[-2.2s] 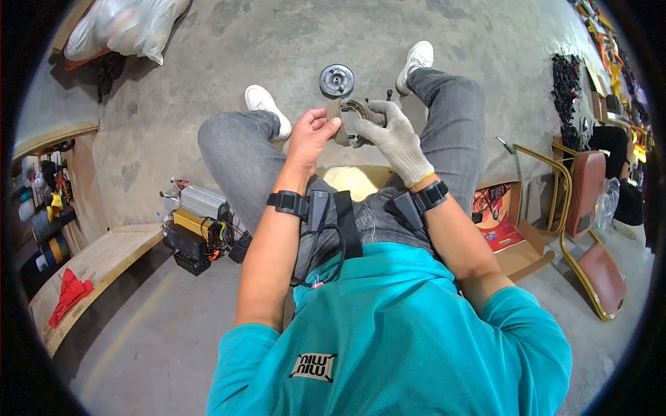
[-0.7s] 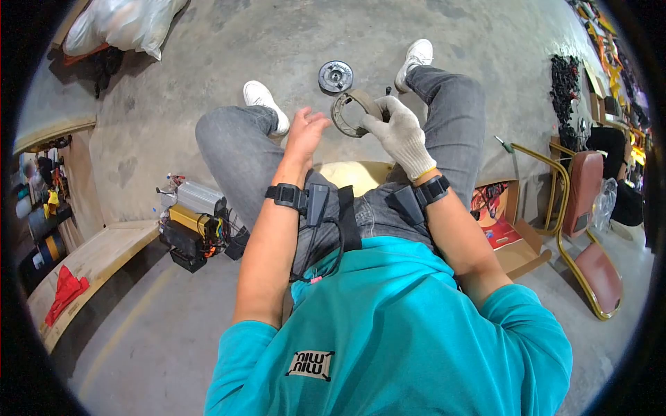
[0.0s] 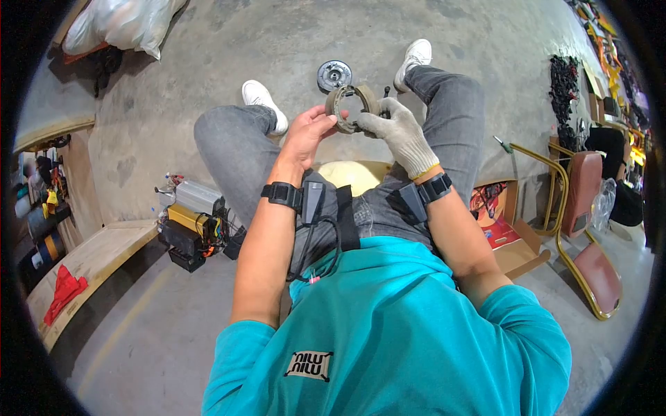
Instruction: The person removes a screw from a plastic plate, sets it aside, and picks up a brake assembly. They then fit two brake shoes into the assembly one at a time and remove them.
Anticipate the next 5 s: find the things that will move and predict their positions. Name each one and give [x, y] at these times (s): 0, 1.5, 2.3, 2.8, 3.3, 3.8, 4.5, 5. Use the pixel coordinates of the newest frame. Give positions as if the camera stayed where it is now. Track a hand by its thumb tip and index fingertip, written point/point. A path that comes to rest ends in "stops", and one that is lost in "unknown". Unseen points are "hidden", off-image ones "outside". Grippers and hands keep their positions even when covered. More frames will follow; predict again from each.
spring-linked pair of curved brake shoes: [351, 107] [351, 118] [345, 122] [341, 114] [336, 96] [340, 83] [338, 69] [334, 68]
left hand: [336, 116]/[340, 106] [346, 122]/[339, 112] [341, 128]/[333, 112] [342, 128]/[338, 118] [339, 113]/[333, 106] [343, 96]/[338, 93] [343, 78]/[339, 79] [337, 71]/[335, 74]
right hand: [364, 116]/[371, 114] [358, 118]/[351, 113] [356, 118]/[349, 118] [350, 115]/[342, 115] [344, 97]/[338, 97] [343, 81]/[340, 84] [338, 62]/[338, 70] [338, 62]/[339, 68]

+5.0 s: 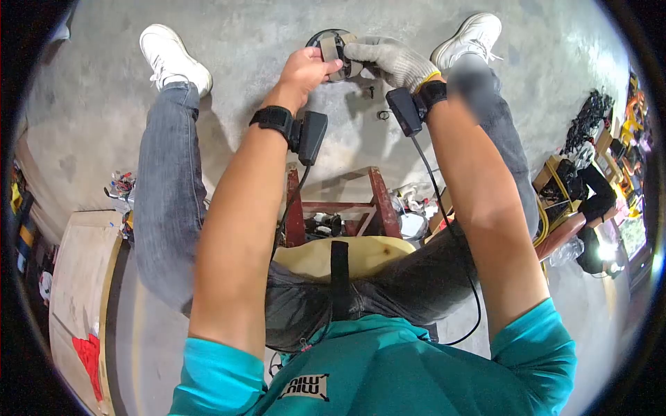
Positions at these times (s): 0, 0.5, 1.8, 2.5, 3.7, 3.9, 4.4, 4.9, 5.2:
round black brake backing plate: [329, 44] [329, 44] [329, 44] [329, 44] [329, 44] [329, 44] [335, 48] [335, 52] [334, 57]
left hand: [342, 62]/[336, 58] [338, 71]/[333, 64] [336, 70]/[330, 62] [338, 68]/[332, 61] [342, 70]/[332, 62] [340, 69]/[331, 62] [347, 67]/[332, 62] [335, 68]/[328, 64] [329, 71]/[323, 68]
right hand: [348, 51]/[346, 55] [346, 60]/[344, 65] [342, 62]/[342, 67] [343, 57]/[342, 65] [337, 57]/[345, 59] [339, 56]/[347, 57] [349, 56]/[365, 41] [341, 55]/[360, 47] [338, 56]/[358, 52]

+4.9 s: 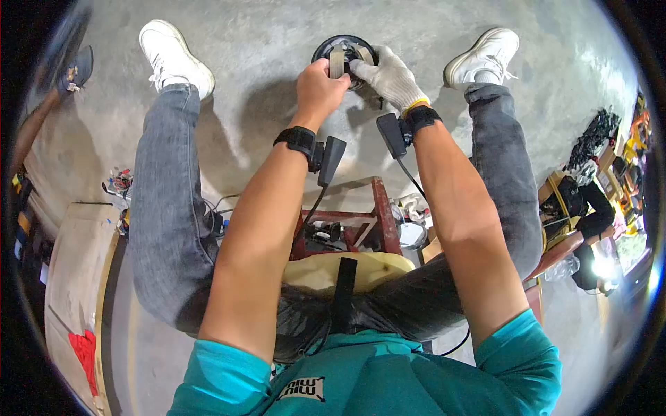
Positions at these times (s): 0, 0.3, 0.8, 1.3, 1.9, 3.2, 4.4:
spring-linked pair of curved brake shoes: [347, 62] [340, 67] [358, 92] [385, 241] [382, 297] [370, 290] [363, 271]
round black brake backing plate: [346, 59] [344, 65] [364, 92] [393, 224] [390, 273] [379, 259] [375, 255]
left hand: [345, 77]/[338, 73] [339, 81]/[332, 76] [357, 109]/[344, 98] [385, 263]/[363, 238] [374, 314]/[343, 297] [366, 316]/[347, 298] [348, 285]/[335, 259]
right hand: [352, 65]/[372, 56] [350, 67]/[370, 61] [377, 99]/[388, 79] [417, 254]/[442, 206] [412, 308]/[434, 254] [405, 292]/[415, 238] [394, 282]/[413, 235]

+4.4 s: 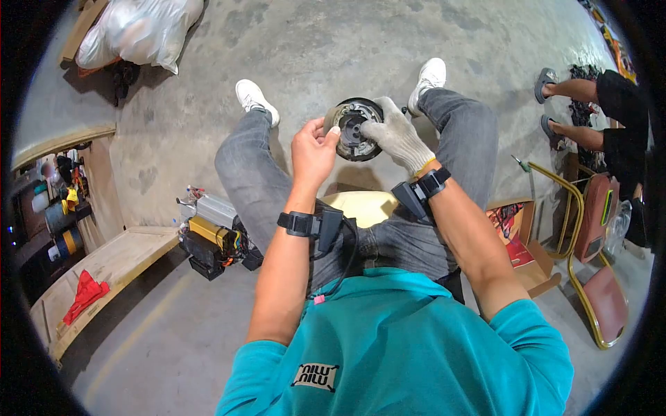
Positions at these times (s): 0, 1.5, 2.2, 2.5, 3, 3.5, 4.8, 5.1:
left hand: [337, 128]/[330, 119] [347, 127]/[338, 121] [356, 141]/[337, 129] [356, 139]/[339, 129] [353, 145]/[341, 140] [348, 147]/[331, 136] [345, 144]/[334, 128] [345, 146]/[333, 127]

